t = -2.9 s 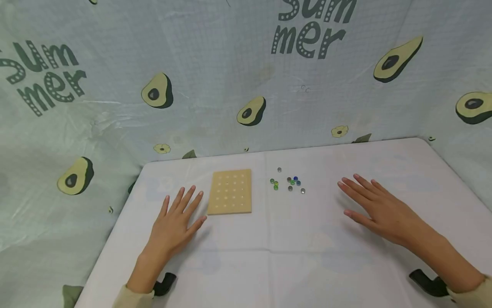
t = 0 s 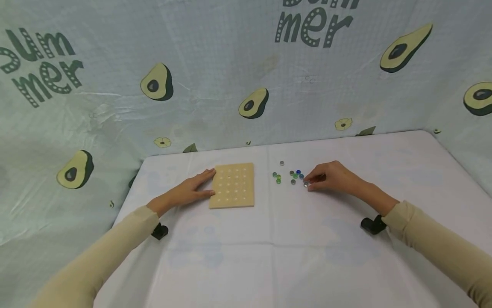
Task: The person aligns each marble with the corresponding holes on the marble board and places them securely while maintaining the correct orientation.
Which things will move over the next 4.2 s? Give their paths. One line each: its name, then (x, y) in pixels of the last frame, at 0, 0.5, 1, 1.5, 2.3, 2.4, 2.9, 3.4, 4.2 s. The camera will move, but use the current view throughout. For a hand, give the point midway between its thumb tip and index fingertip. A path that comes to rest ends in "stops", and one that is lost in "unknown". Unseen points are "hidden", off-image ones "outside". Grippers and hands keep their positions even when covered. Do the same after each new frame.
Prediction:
clear silvery marble: (306, 184) (305, 184) (308, 180) (302, 176) (274, 170) (271, 171) (252, 171) (234, 168) (225, 169)
right hand: (304, 186) (303, 186) (305, 182) (301, 177) (273, 174) (269, 174) (250, 173) (231, 171) (222, 170)

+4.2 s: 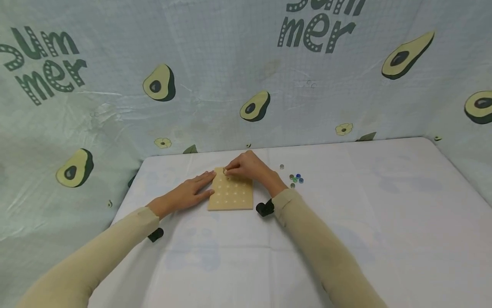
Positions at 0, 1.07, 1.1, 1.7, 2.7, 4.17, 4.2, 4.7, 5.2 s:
clear gray marble: (282, 167) (282, 167) (282, 167) (282, 167) (282, 167) (282, 167) (282, 167) (280, 164) (268, 162)
right hand: (222, 172) (217, 171) (217, 171) (231, 167) (291, 167) (279, 168) (279, 168) (277, 166) (265, 164)

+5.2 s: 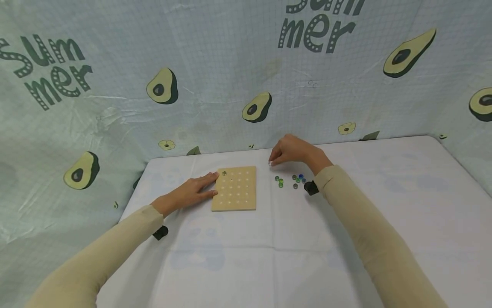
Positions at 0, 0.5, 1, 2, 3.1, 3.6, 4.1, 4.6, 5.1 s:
clear gray marble: (270, 163) (259, 164) (247, 166) (232, 171) stops
right hand: (268, 165) (256, 166) (245, 168) (229, 172) (228, 173) (254, 169) (294, 172) (299, 176) (298, 176)

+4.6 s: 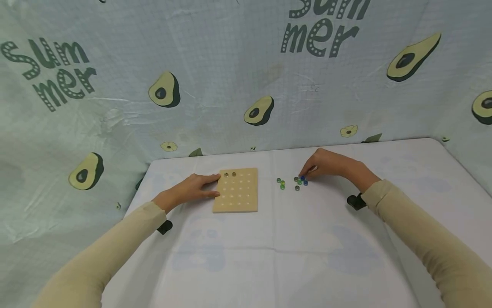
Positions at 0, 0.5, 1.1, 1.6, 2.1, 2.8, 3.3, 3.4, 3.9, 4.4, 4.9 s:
dark blue marble: (302, 178) (302, 177) (301, 174) (293, 174) (283, 172) (262, 173) (253, 173) (252, 172) (244, 171) stops
right hand: (300, 179) (300, 179) (298, 177) (291, 177) (281, 176) (260, 175) (251, 174) (249, 174) (241, 172) stops

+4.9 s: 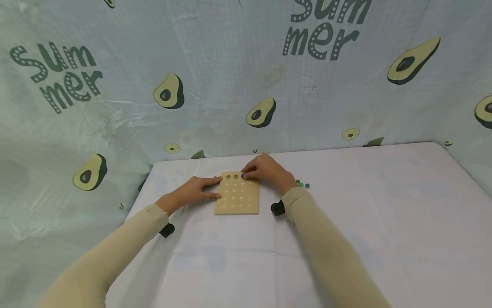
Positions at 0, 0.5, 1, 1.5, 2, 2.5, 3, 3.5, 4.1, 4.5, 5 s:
light blue marble: (307, 186) (307, 186) (307, 186) (307, 186) (309, 183) (306, 179) (295, 179) (280, 178) (266, 176) (260, 174) (250, 174)
right hand: (240, 175) (270, 174) (304, 185) (304, 188) (306, 186) (304, 182) (293, 182) (278, 180) (263, 178) (257, 176) (246, 175)

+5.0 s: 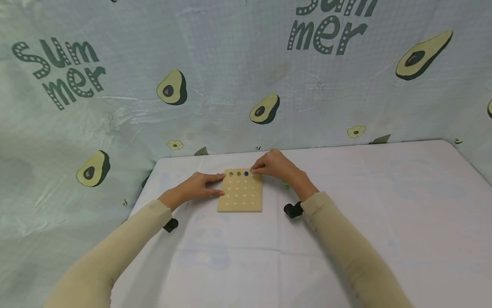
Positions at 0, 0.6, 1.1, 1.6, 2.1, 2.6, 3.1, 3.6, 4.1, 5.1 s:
smoky gray marble: (301, 180) (301, 180) (301, 180) (301, 180) (301, 180) (301, 180) (300, 179) (300, 177) (299, 175) (292, 174)
right hand: (249, 173) (249, 173) (249, 174) (251, 171) (286, 175) (303, 180) (298, 182) (299, 179) (298, 177) (290, 176)

